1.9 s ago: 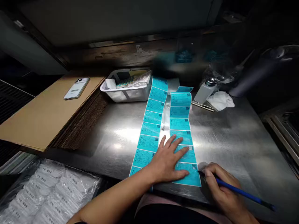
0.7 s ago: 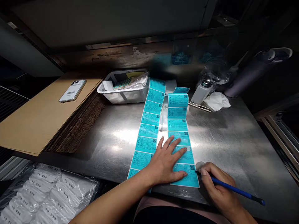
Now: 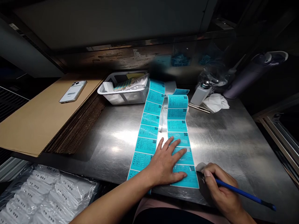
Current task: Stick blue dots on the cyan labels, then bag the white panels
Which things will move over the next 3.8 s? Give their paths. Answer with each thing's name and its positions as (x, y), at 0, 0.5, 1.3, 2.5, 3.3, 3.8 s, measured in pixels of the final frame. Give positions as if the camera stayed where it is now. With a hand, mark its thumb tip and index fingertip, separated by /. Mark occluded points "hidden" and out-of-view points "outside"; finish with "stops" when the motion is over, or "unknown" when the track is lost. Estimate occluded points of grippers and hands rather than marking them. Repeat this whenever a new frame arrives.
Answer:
blue pen: (237, 190) (226, 169) (222, 167) (233, 149) (219, 142) (186, 108)
right hand: (206, 173)/(206, 180) (201, 156)/(201, 161) (197, 155)/(199, 161) (231, 147)/(229, 138) (216, 130)/(208, 121) (185, 107)/(183, 105)

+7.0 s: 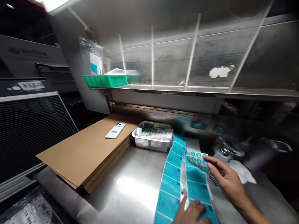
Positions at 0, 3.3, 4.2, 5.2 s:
yellow sheet of blue dot stickers: (198, 161) (189, 168) outside outside
right hand: (208, 164)/(204, 157) (197, 162)/(200, 164) outside outside

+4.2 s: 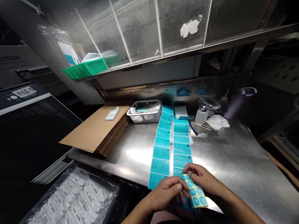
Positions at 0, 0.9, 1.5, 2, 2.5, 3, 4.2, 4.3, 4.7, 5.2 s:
yellow sheet of blue dot stickers: (194, 191) (183, 203) (181, 206) (180, 205) (181, 204) (180, 204) (179, 206) (179, 206) (179, 207) (181, 203)
left hand: (180, 180)/(186, 185) (181, 192)/(182, 189) (181, 188)/(187, 187) (180, 185)/(180, 193) (181, 184)/(178, 191) (180, 184)/(175, 190) (180, 187)/(178, 193) (180, 187)/(178, 193) (180, 187)/(179, 194) (178, 182)/(178, 187)
right hand: (187, 173)/(185, 173) (184, 183)/(184, 180) (184, 184)/(184, 186) (185, 186)/(188, 191) (186, 187)/(189, 192) (188, 188)/(187, 190) (186, 188)/(186, 188) (186, 188)/(186, 188) (186, 187)/(188, 190) (190, 184)/(192, 189)

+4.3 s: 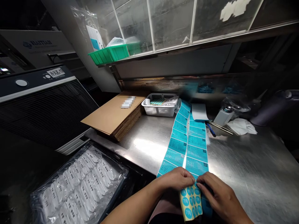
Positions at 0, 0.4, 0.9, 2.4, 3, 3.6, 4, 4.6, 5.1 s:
yellow sheet of blue dot stickers: (191, 201) (190, 201) (192, 198) (191, 158) (192, 166) (189, 168) (183, 149) (185, 153) (191, 165)
left hand: (193, 183)/(190, 188) (192, 184)/(191, 189) (191, 178)/(190, 183) (188, 149)/(189, 150) (193, 155)/(191, 159) (192, 157)/(189, 159) (178, 142)/(183, 143) (180, 144)/(184, 145) (189, 152)/(189, 156)
right hand: (200, 186)/(200, 186) (199, 185)/(201, 189) (206, 183)/(206, 188) (188, 172)/(189, 172) (202, 161)/(201, 158) (196, 160)/(198, 163) (193, 162)/(194, 165) (189, 165)/(189, 165) (203, 156)/(202, 155)

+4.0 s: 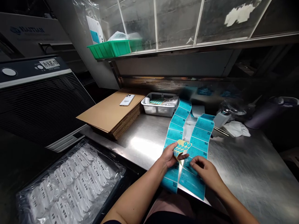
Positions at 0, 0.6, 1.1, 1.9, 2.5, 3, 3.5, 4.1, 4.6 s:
yellow sheet of blue dot stickers: (182, 149) (184, 153) (190, 164) (184, 167) (180, 154) (182, 156) (184, 163) (186, 173) (212, 165)
left hand: (178, 142)/(182, 143) (180, 144)/(183, 145) (189, 152)/(188, 156) (190, 155)/(188, 158) (179, 144)/(183, 146) (180, 145)/(183, 147) (185, 151)/(185, 154) (190, 158)/(191, 164) (188, 168)/(195, 153)
right hand: (192, 162)/(193, 165) (188, 164)/(188, 165) (203, 156)/(201, 155) (195, 162)/(196, 162) (194, 155)/(195, 159) (194, 166)/(195, 169) (193, 163)/(191, 162) (200, 170)/(201, 171) (203, 167)/(204, 162)

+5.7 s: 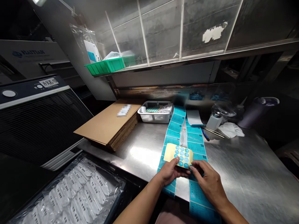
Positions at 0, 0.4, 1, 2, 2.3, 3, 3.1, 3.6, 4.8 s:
yellow sheet of blue dot stickers: (179, 155) (180, 155) (172, 152) (177, 152) stops
left hand: (179, 157)/(187, 163) (178, 156)/(186, 162) (171, 152)/(180, 156) (177, 155)/(184, 157) (178, 156)/(182, 156) (172, 152)/(179, 155) (172, 153)/(180, 156) (174, 153)/(180, 155) (175, 155)/(179, 156)
right hand: (192, 167)/(192, 165) (192, 169)/(192, 170) (194, 159)/(196, 162) (186, 159)/(187, 159) (185, 160)/(185, 162) (190, 147)/(192, 150) (189, 148)/(192, 149) (193, 156)/(195, 158) (190, 150)/(191, 153)

